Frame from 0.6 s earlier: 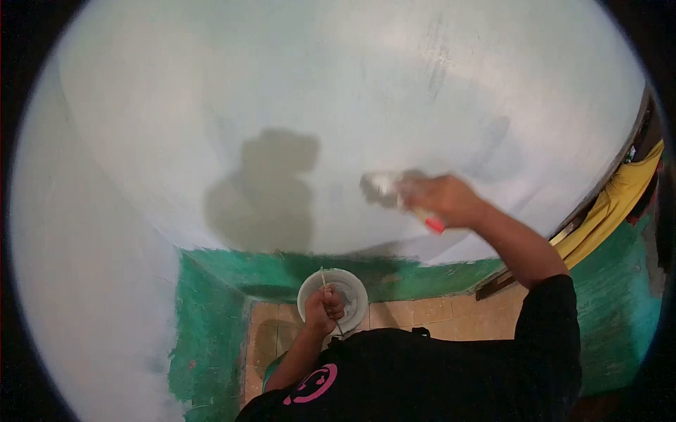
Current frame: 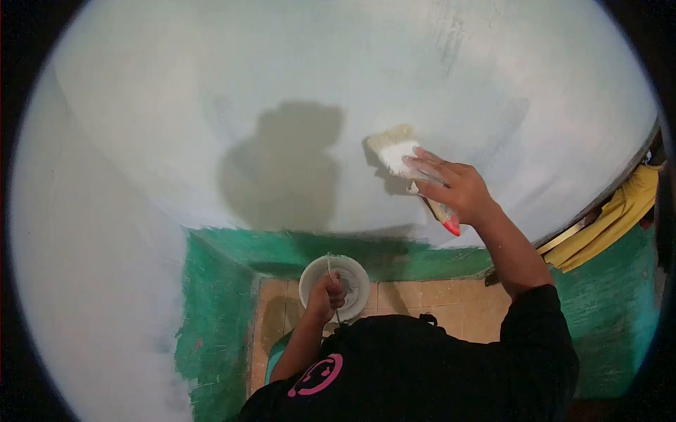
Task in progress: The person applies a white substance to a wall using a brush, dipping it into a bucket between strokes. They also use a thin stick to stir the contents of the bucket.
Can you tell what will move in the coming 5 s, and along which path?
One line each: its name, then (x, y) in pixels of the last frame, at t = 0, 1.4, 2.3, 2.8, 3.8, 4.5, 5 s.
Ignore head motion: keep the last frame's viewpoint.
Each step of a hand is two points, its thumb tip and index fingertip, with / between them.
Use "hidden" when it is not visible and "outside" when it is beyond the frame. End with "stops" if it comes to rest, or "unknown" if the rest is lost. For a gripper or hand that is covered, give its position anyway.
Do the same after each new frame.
wide paintbrush with red-tipped handle: (412, 174) (402, 161) (424, 173) (471, 164) (406, 250) (563, 129) (465, 155)
white paint bucket with wire handle: (335, 288) (332, 287) (335, 286) (335, 303) (336, 290) (330, 282) (334, 274)
left hand: (333, 280)/(332, 281) (328, 281)/(327, 285) (340, 294)/(344, 280) (347, 309)/(343, 290) (348, 293)/(342, 274) (347, 288)/(344, 270) (344, 285)/(342, 265)
right hand: (427, 192)/(417, 185) (414, 190)/(405, 178) (428, 198)/(422, 190) (465, 203)/(462, 198) (420, 269)/(406, 266) (597, 154)/(601, 139) (452, 183)/(453, 167)

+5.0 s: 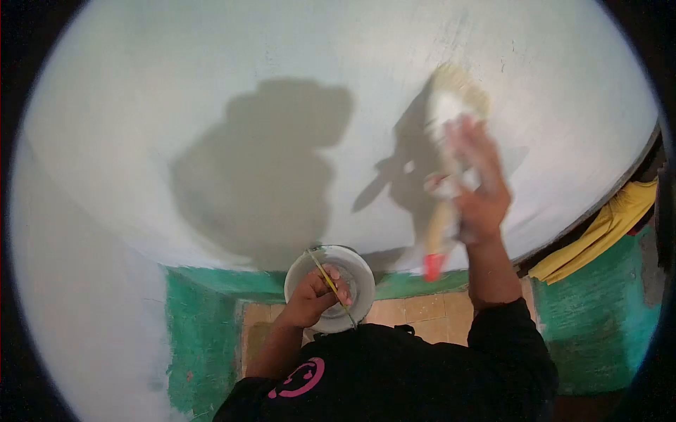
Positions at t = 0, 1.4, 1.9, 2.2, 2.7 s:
wide paintbrush with red-tipped handle: (450, 153) (450, 132) (564, 87) (408, 206) (503, 98)
right hand: (442, 178)/(442, 164) (452, 145)/(448, 114) (564, 95)/(573, 88) (412, 224)/(400, 216) (509, 104)/(516, 99)

